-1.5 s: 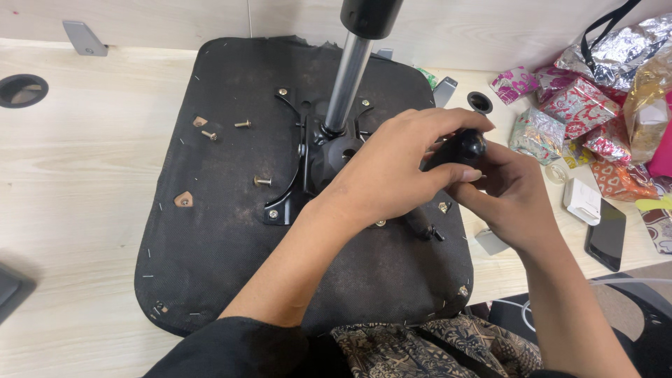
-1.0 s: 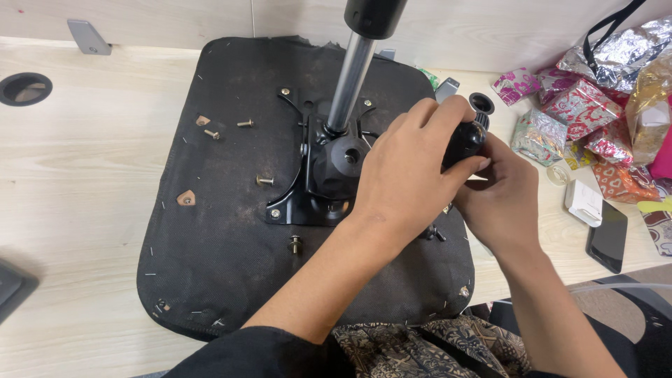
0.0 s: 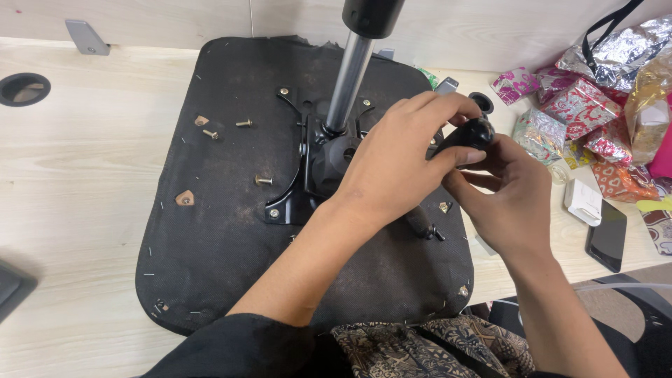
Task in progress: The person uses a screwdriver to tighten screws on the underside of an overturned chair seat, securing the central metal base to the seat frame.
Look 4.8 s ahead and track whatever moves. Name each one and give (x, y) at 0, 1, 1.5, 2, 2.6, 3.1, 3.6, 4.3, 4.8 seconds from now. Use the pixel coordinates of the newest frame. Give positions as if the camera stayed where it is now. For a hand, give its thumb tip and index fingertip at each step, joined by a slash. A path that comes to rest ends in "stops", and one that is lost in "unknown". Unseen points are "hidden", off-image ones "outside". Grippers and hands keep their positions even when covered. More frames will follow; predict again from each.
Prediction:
black-handled screwdriver: (458, 143) (459, 145) (461, 147) (464, 154) (458, 146) (466, 156) (467, 159) (461, 148) (469, 154)
left hand: (475, 153)/(473, 113) (485, 150)/(499, 106) (488, 161)/(470, 120) (499, 163)/(486, 127) (491, 153)/(494, 104) (507, 169)/(477, 129) (508, 171)/(489, 136) (498, 155)/(490, 120) (506, 160)/(476, 134)
right hand: (445, 170)/(458, 145) (451, 166)/(452, 139) (449, 175)/(456, 144) (446, 182)/(456, 154) (457, 167)/(462, 141) (448, 169)/(457, 151) (447, 178)/(454, 159) (444, 173)/(461, 155) (455, 175)/(478, 153)

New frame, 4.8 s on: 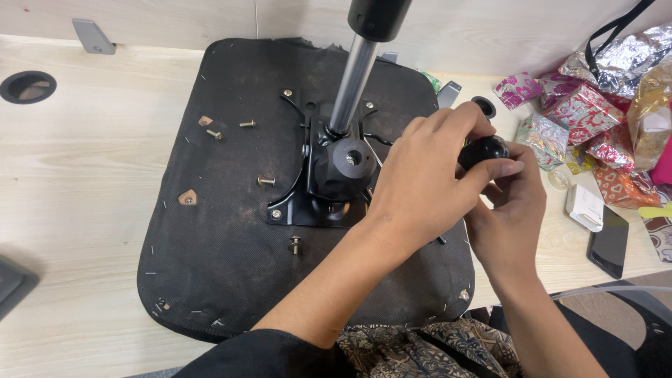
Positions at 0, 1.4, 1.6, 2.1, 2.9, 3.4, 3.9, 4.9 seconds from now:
left hand: (509, 164)/(480, 137) (504, 175)/(483, 132) (502, 172)/(492, 126) (498, 173)/(485, 133) (506, 167)/(493, 119) (506, 168)/(474, 135) (501, 166)/(476, 133) (517, 176)/(494, 135)
right hand: (458, 178)/(481, 157) (456, 177)/(485, 154) (454, 180)/(474, 152) (447, 190)/(454, 171) (458, 183)/(464, 162) (453, 179)/(493, 158) (456, 174)/(477, 160) (464, 186)/(465, 176)

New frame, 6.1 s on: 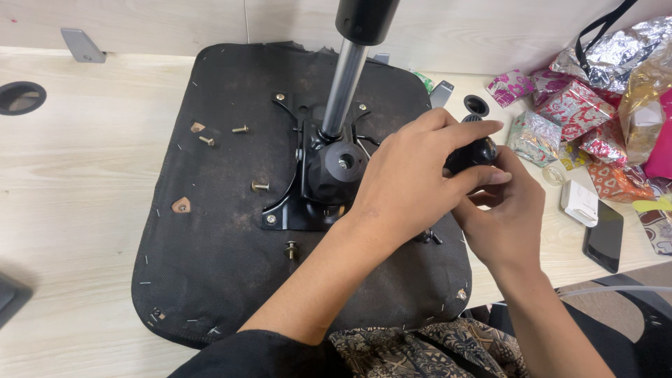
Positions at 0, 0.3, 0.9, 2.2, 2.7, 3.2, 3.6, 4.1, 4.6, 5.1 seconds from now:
black-handled screwdriver: (462, 159) (461, 154) (461, 159) (438, 178) (438, 160) (448, 160) (452, 150) (449, 164) (451, 171) (453, 177)
left hand: (500, 176)/(496, 125) (491, 162)/(491, 112) (499, 179)/(477, 133) (476, 176)/(481, 131) (474, 170)/(493, 128) (491, 189)/(448, 141) (473, 169)/(466, 122) (482, 188)/(449, 150) (480, 192)/(468, 139) (494, 202)/(467, 156)
right hand: (448, 185)/(466, 166) (451, 180)/(460, 168) (451, 180)/(460, 158) (442, 174)/(450, 153) (440, 172)/(431, 161) (436, 186)/(454, 155) (440, 176)/(448, 156) (429, 188)/(450, 172) (438, 205)/(435, 176) (435, 202)/(452, 180)

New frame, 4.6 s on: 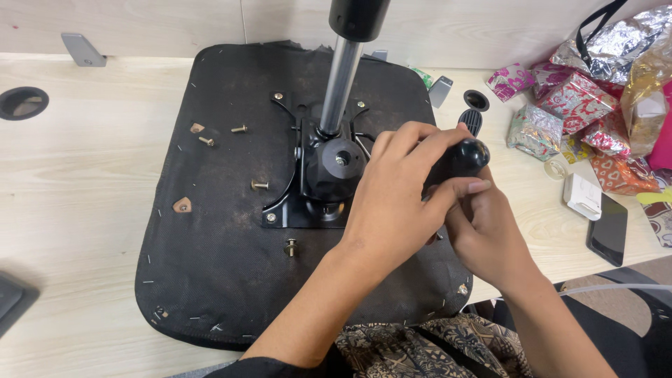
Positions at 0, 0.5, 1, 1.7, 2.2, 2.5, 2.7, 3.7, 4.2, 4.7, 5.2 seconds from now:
black-handled screwdriver: (448, 166) (451, 172) (458, 181) (447, 155) (452, 161) (455, 154) (455, 153) (456, 159) (455, 163) (461, 162) (464, 158)
left hand: (477, 186)/(464, 133) (491, 196)/(463, 151) (489, 201)/(483, 152) (480, 168)/(468, 125) (489, 186)/(461, 132) (476, 167)/(479, 126) (475, 168)/(476, 125) (492, 176)/(473, 129) (499, 185)/(472, 138) (502, 182)/(475, 141) (498, 174)/(481, 132)
right hand: (437, 200)/(433, 172) (434, 198)/(450, 176) (438, 209)/(439, 186) (447, 184)/(446, 160) (447, 182)/(463, 159) (452, 179)/(460, 147) (453, 178)/(458, 149) (442, 185)/(458, 142) (441, 187)/(457, 158) (439, 184)/(466, 152) (449, 177)/(471, 148)

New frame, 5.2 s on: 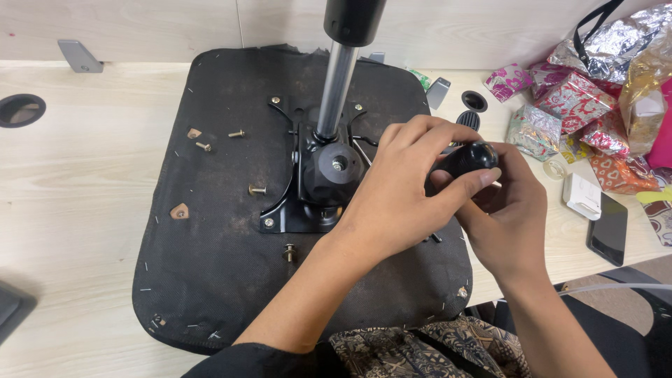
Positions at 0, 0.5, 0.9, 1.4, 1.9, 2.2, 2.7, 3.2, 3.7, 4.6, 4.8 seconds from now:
black-handled screwdriver: (457, 164) (452, 165) (449, 162) (451, 166) (451, 171) (444, 161) (443, 166) (440, 161) (442, 168) (448, 168) (449, 168)
left hand: (490, 181)/(473, 138) (487, 184)/(471, 136) (483, 177)/(475, 130) (490, 181)/(477, 139) (491, 192)/(470, 148) (474, 180)/(469, 131) (489, 190)/(444, 151) (480, 176)/(465, 131) (489, 194)/(457, 150) (492, 193)/(459, 147) (490, 185)/(473, 135)
right hand: (443, 183)/(464, 153) (445, 182)/(470, 157) (450, 183)/(465, 148) (445, 185)/(457, 155) (429, 194)/(458, 157) (441, 193)/(445, 149) (437, 188)/(464, 167) (445, 189)/(446, 154) (438, 195)/(456, 161) (435, 190)/(453, 158) (447, 188)/(452, 159)

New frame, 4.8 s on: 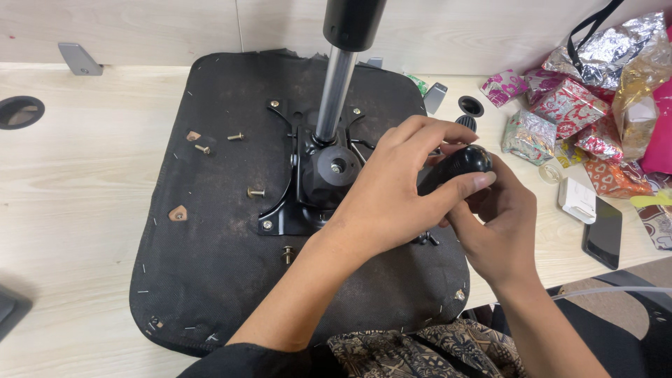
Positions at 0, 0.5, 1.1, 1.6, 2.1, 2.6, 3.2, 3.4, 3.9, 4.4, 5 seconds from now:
black-handled screwdriver: (447, 169) (442, 170) (443, 167) (444, 162) (447, 166) (452, 165) (450, 161) (452, 161) (445, 165) (449, 177) (494, 191)
left hand: (487, 184)/(471, 136) (490, 194)/(459, 148) (480, 190)/(457, 146) (478, 172)/(464, 134) (483, 183)/(443, 148) (486, 169)/(495, 134) (497, 179)/(462, 143) (481, 174)/(472, 132) (492, 185)/(447, 141) (475, 190)/(487, 161) (396, 175)/(401, 157)
right hand: (445, 189)/(450, 160) (435, 193)/(439, 164) (434, 188)/(451, 160) (451, 182)/(454, 147) (437, 185)/(464, 156) (456, 180)/(454, 156) (436, 184)/(454, 152) (447, 181)/(455, 149) (430, 188)/(454, 155) (441, 198)/(453, 153) (522, 183)/(531, 146)

